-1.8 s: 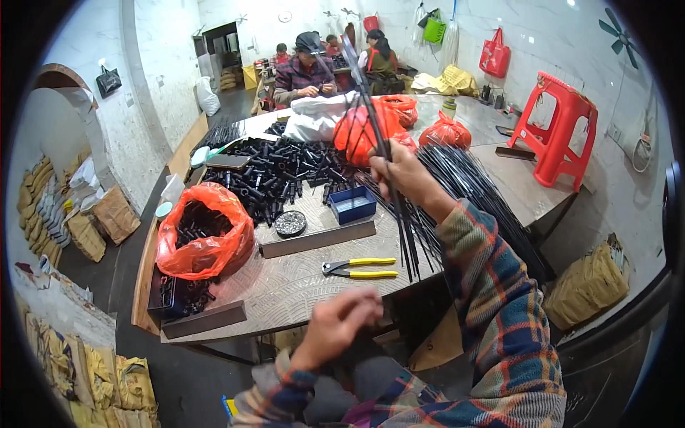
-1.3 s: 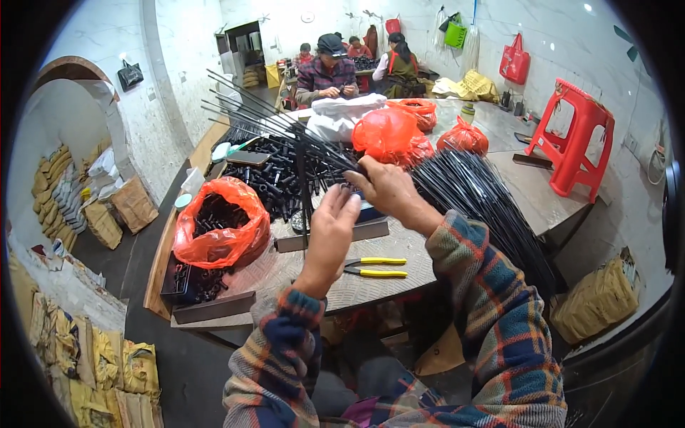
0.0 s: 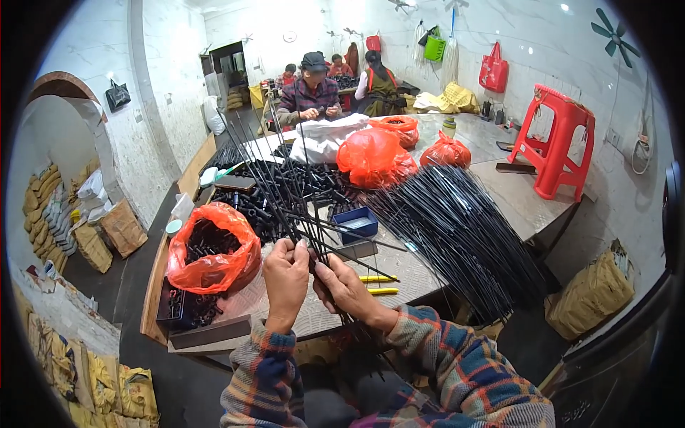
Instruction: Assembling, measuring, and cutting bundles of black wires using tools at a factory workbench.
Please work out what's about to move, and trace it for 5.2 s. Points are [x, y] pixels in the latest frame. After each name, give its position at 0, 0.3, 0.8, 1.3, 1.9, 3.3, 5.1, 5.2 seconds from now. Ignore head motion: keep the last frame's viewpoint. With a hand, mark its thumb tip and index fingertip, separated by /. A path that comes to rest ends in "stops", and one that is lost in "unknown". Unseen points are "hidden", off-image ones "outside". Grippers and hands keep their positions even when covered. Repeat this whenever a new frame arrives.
bundle of black wire ribs: [305, 244] [307, 242] [282, 249] [266, 233] [260, 229] [294, 237] [313, 254] [311, 255]
left hand: [303, 242]/[304, 256] [299, 237]/[299, 244] [275, 229]/[279, 238] [261, 220]/[285, 225] [253, 224]/[279, 235] [296, 227]/[311, 226] [303, 233]/[325, 229] [300, 234]/[319, 228]
right hand: [319, 266]/[312, 271] [314, 259]/[306, 259] [322, 243]/[318, 250] [371, 200]/[365, 207] [398, 174]/[388, 188] [384, 180]/[376, 192] [326, 287]/[332, 283] [328, 295]/[336, 290]

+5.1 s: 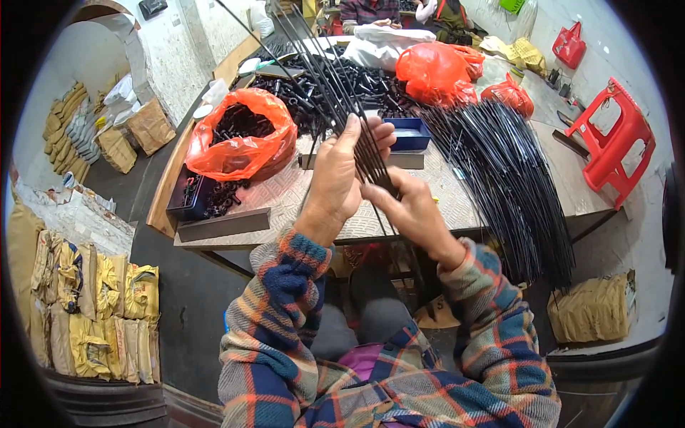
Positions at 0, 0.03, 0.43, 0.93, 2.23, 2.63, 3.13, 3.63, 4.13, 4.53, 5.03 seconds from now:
bundle of black wire ribs: [362, 144] [359, 145] [350, 144] [356, 151] [336, 134] [322, 137] [331, 154] [317, 193] [344, 206] [353, 198] [349, 218]
left hand: [356, 117]/[381, 119] [353, 117]/[375, 117] [358, 139]/[371, 119] [362, 143]/[377, 129] [360, 146]/[365, 130] [351, 151]/[355, 131] [360, 178]/[359, 172] [340, 207]/[346, 189] [367, 150]/[381, 139] [337, 209]/[356, 159] [355, 256]/[362, 214]
right hand: [368, 185]/[375, 184] [367, 196]/[378, 193] [367, 203]/[355, 201] [364, 181]/[362, 181] [471, 177]/[478, 180] [470, 210]/[475, 206] [367, 218]/[354, 224] [364, 264]/[344, 267] [361, 263]/[351, 260] [356, 256]/[345, 255] [348, 269]/[344, 256]

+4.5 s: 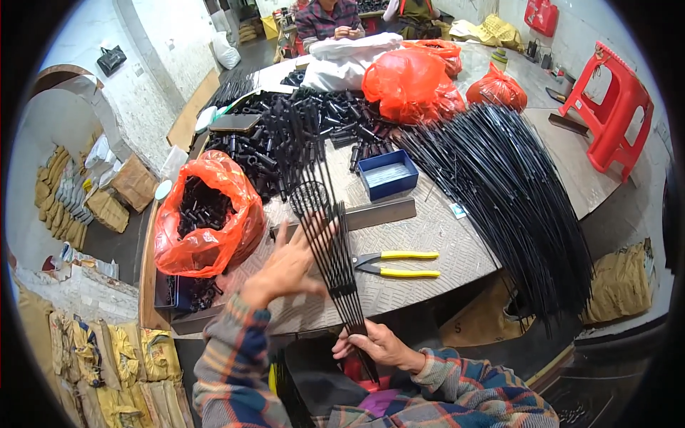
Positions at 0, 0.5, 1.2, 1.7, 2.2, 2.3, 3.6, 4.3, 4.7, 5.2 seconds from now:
bundle of black wire ribs: [337, 273] [340, 287] [339, 302] [339, 305] [338, 308] stops
left hand: [324, 285]/[332, 226] [352, 333]/[351, 290] [350, 323]/[345, 284] [344, 320]/[341, 283] [345, 319]/[339, 279] [350, 322]/[339, 280] [347, 323]/[336, 280] [324, 309]/[337, 279] stops
right hand: [352, 338]/[340, 337] [350, 334]/[344, 319] [404, 253]/[403, 240] [394, 176]/[395, 173] [345, 210]/[338, 209] [346, 211]/[338, 210] [352, 209]/[337, 208] [341, 210]/[334, 207] [332, 211]/[326, 207] [349, 185]/[349, 182]

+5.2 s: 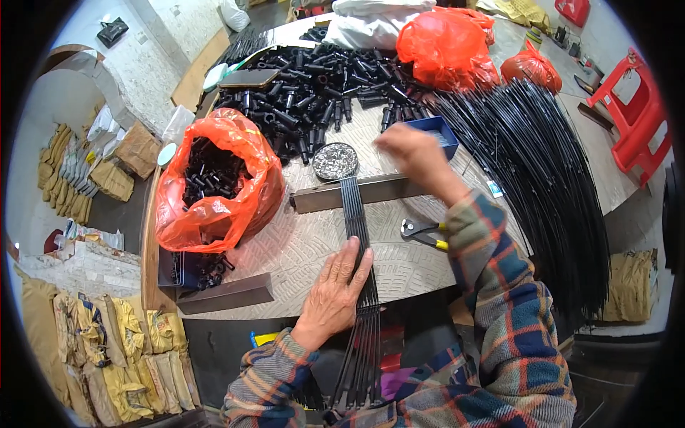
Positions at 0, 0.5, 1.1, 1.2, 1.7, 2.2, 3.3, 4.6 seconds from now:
bundle of black wire ribs: [365, 287] [369, 294] [366, 295] [368, 294] hidden hidden [370, 295] [367, 268]
left hand: [354, 289]/[371, 253] [387, 318]/[376, 265] stops
right hand: [387, 148]/[386, 144] [436, 130]/[435, 128] [389, 175]/[379, 174] [388, 175]/[379, 175] [384, 178]/[375, 178] [386, 181]/[372, 179] [371, 177]/[373, 172] [403, 371]/[400, 364]

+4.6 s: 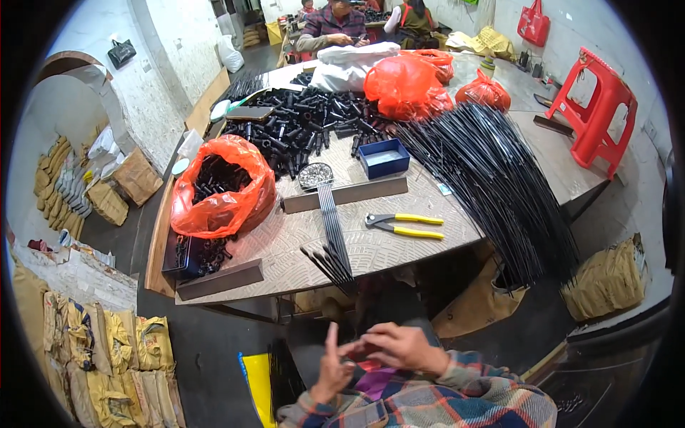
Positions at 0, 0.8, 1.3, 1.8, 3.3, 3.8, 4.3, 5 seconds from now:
left hand: [353, 363]/[328, 326] [357, 350]/[348, 340] [346, 348]/[345, 344] [348, 349]/[346, 345] [355, 351]/[348, 343] stops
right hand: [378, 347]/[374, 337] [369, 356]/[365, 354] [369, 357]/[365, 357] [368, 360]/[366, 359] [369, 358]/[368, 358] stops

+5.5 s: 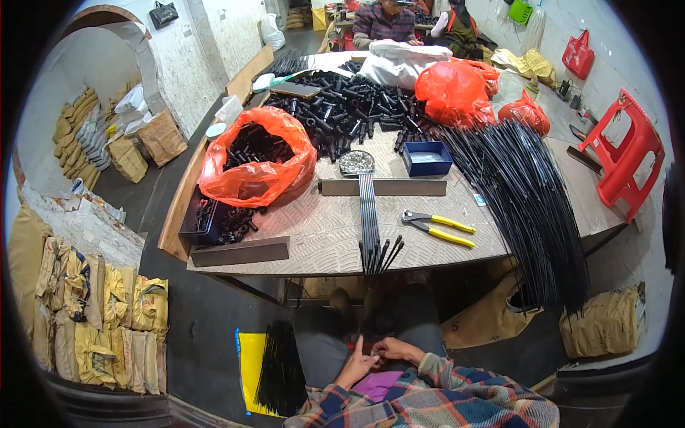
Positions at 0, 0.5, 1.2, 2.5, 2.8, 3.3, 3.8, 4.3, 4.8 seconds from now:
left hand: [377, 357]/[358, 339] [370, 359]/[353, 334] [368, 353]/[347, 332] [362, 349]/[325, 326] [359, 351]/[323, 325] [369, 355]/[335, 328] [370, 357]/[342, 332] [368, 358]/[343, 332] unknown
right hand: [377, 357]/[374, 355] [373, 355]/[372, 353] [378, 341]/[376, 340] [370, 366]/[364, 339] [370, 365]/[363, 338] [372, 360]/[365, 340] [368, 361]/[366, 344] stops

